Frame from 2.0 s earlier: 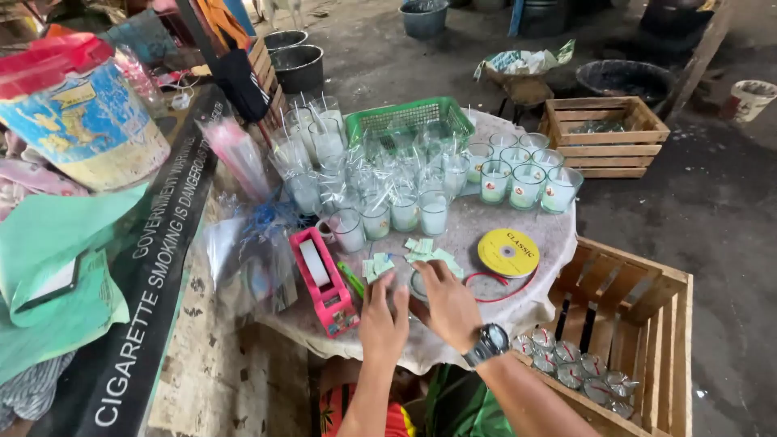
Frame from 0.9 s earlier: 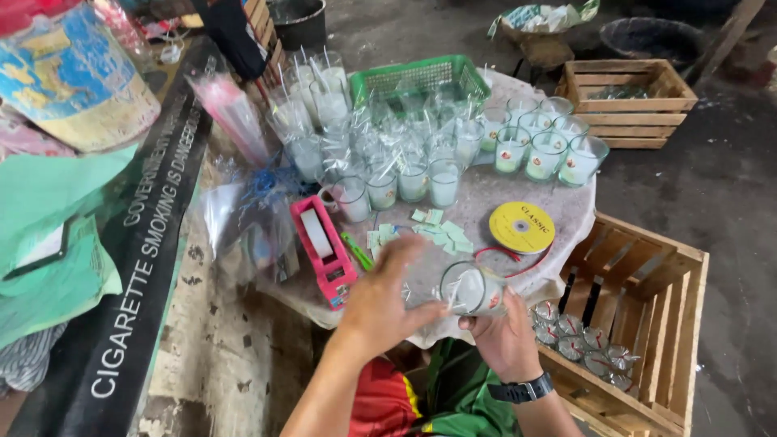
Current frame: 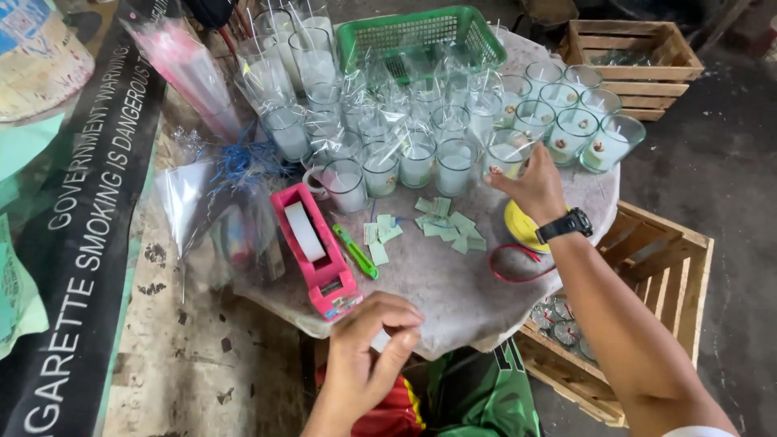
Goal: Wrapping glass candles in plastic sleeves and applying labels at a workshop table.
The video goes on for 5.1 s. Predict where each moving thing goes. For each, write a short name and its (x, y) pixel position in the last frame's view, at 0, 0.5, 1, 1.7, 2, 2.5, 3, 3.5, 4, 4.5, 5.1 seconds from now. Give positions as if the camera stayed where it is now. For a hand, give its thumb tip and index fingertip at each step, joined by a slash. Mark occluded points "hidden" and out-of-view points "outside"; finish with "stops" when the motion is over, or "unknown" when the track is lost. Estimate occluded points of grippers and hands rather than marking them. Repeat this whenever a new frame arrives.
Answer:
labeled glass candle: (611, 143) (611, 143) (623, 143) (452, 264) stops
clear plastic wrapping sheet: hidden hidden hidden hidden hidden hidden hidden hidden (193, 187) (189, 196) (94, 141)
left hand: (414, 329)/(418, 326) (445, 296)/(445, 298) (434, 294)/(434, 298) (218, 267)/(215, 268) (250, 245)/(235, 249) (259, 233)/(251, 237) (229, 211)/(229, 212) (277, 236)/(261, 233) (224, 216)/(223, 212) (187, 190)/(186, 190) (133, 133)/(121, 135)
right hand: (487, 177)/(520, 157) (504, 171)/(521, 131) (612, 151)/(641, 147) (457, 292)/(466, 267) (451, 294)/(462, 269) (456, 294)/(464, 270) (453, 296)/(462, 270) (452, 292)/(462, 267) stops

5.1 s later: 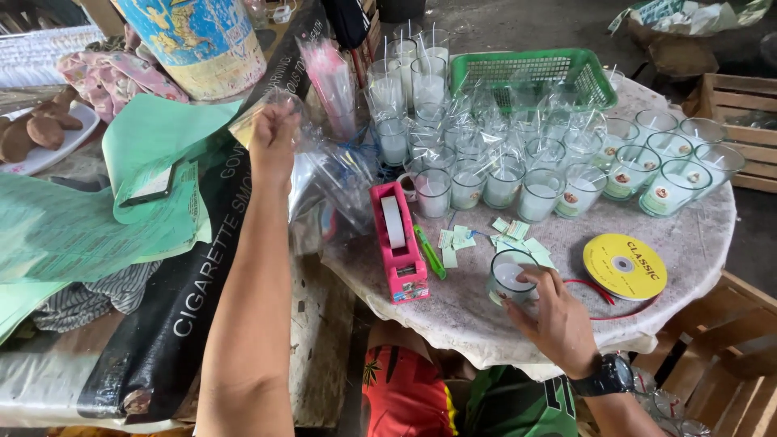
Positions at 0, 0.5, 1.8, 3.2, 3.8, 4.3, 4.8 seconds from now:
labeled glass candle: (511, 278) (512, 280) (512, 280) (510, 381) (500, 386) stops
clear plastic wrapping sheet: (270, 119) (371, 211) (427, 352) (422, 345) (423, 355) (427, 356) (451, 362)
left hand: (293, 118)/(286, 118) (372, 189)/(384, 207) (398, 323)/(399, 339) (388, 310)/(390, 319) (510, 423)/(504, 359) (511, 436)/(508, 363) (447, 355)/(433, 304)
right hand: (508, 305)/(528, 281) (531, 313)/(564, 259) (516, 315)/(548, 256) (525, 403)/(511, 341) (509, 411)/(499, 354) (532, 409)/(504, 353) (511, 424)/(497, 358)

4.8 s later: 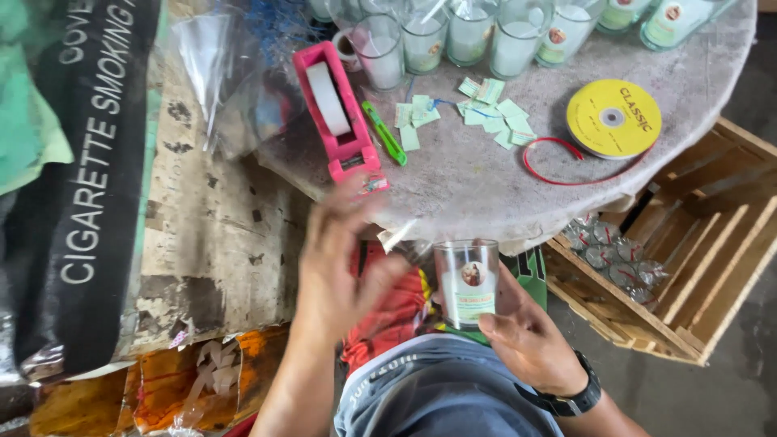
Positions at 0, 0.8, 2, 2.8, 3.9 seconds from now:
labeled glass candle: (467, 283) (484, 275) (466, 318) (449, 310) (522, 296)
clear plastic wrapping sheet: (410, 261) (466, 278) (446, 335) (426, 332) (447, 257)
left hand: (400, 260)/(378, 200) (357, 191)/(367, 202) (477, 327)/(488, 291) (439, 385)/(437, 250) (370, 215)/(390, 234)
right hand: (480, 320)/(464, 248) (496, 310)/(484, 244) (473, 356)/(449, 274) (461, 355)/(472, 246) (578, 296)/(505, 247)

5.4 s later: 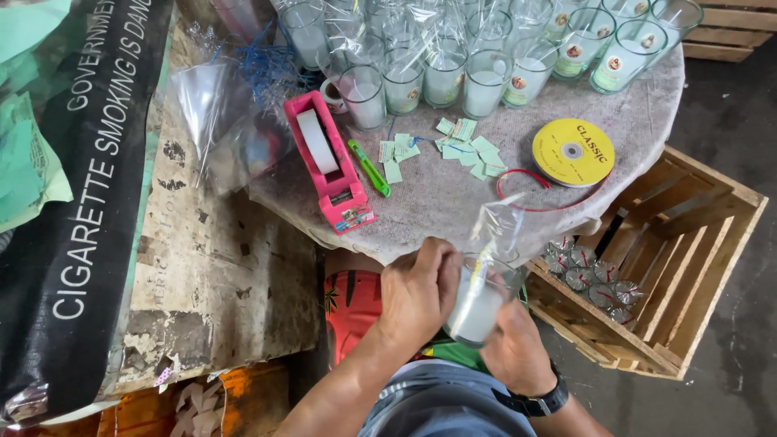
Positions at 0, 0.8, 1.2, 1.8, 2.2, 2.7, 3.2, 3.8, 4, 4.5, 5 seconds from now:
labeled glass candle: (477, 301) (476, 302) (463, 292) (400, 242) (395, 235) (404, 245) (409, 261) (447, 271) (451, 273) (460, 281) (466, 278)
clear plastic wrapping sheet: (488, 261) (479, 254) (466, 247) (401, 201) (399, 196) (374, 233) (366, 250) (437, 220) (443, 216) (463, 222) (459, 221)
left hand: (453, 255)/(449, 258) (458, 307)/(439, 309) (458, 308)/(432, 315) (329, 178)/(311, 173) (348, 208)/(354, 208) (309, 238)/(306, 237) (288, 257)/(301, 267) (440, 286)/(413, 284) (444, 280)/(412, 285) (454, 298)/(415, 290) (417, 261)/(394, 267)
right hand: (505, 304)/(474, 273) (490, 305)/(469, 261) (478, 306)/(460, 260) (408, 243)/(377, 213) (402, 231)/(371, 208) (390, 279)/(411, 198) (403, 290)/(416, 224) (449, 288)/(432, 233) (459, 288)/(440, 232) (476, 291)/(443, 236) (499, 265)/(447, 235)

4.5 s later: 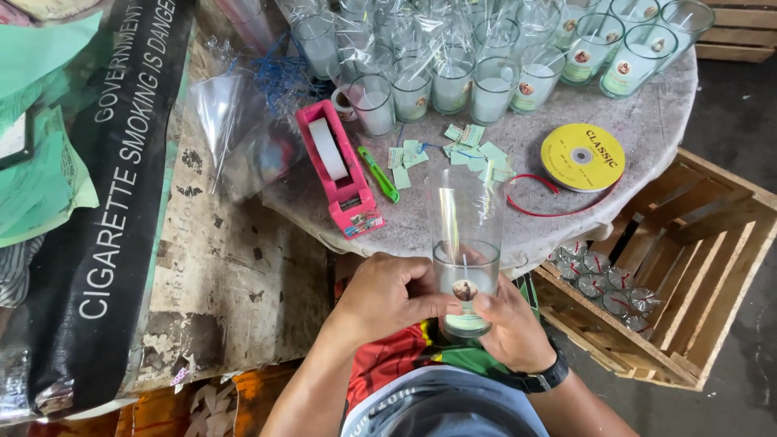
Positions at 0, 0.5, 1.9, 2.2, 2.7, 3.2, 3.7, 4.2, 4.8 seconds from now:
labeled glass candle: (465, 289) (471, 286) (457, 202) (457, 202) (457, 202) (462, 197) (462, 194) stops
clear plastic wrapping sheet: (467, 231) (464, 230) (454, 216) (454, 216) (454, 216) (456, 216) (459, 215) (459, 215) (458, 208)
strip of clear tape: hidden hidden hidden (341, 229) (334, 243) (446, 208) (461, 209) (465, 205) hidden
left hand: (459, 306)/(421, 298) (422, 269)/(399, 275) (336, 183)/(333, 185) (348, 226)/(355, 223) (323, 248)/(324, 249) (424, 214)/(442, 211) (432, 209)/(450, 205) (449, 207)/(464, 203) (469, 200)/(464, 193)
right hand: (480, 299)/(449, 244) (503, 273)/(452, 243) (369, 220)/(366, 185) (365, 212)/(372, 192) (456, 229)/(475, 179) (475, 215)/(492, 166) (488, 213)/(474, 214) (463, 233)/(494, 160) (461, 212)/(470, 165)

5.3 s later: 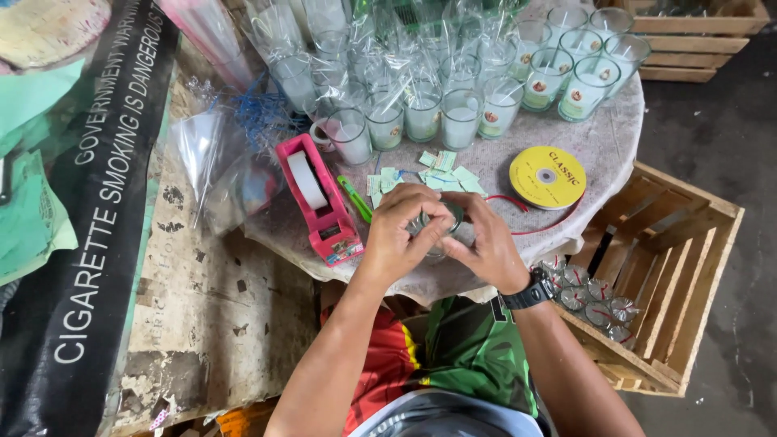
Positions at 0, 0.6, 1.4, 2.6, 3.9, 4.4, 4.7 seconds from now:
left hand: (449, 215)/(446, 219) (443, 196)/(437, 198) (434, 252)/(409, 222) (328, 232)/(336, 232) (420, 234)/(438, 226) (425, 232)/(444, 220) (447, 222)/(439, 212)
right hand: (440, 236)/(443, 196) (438, 241)/(456, 207) (431, 249)/(437, 198) (348, 247)/(347, 221) (442, 257)/(441, 204) (440, 232)/(436, 219) (443, 232)/(441, 219)

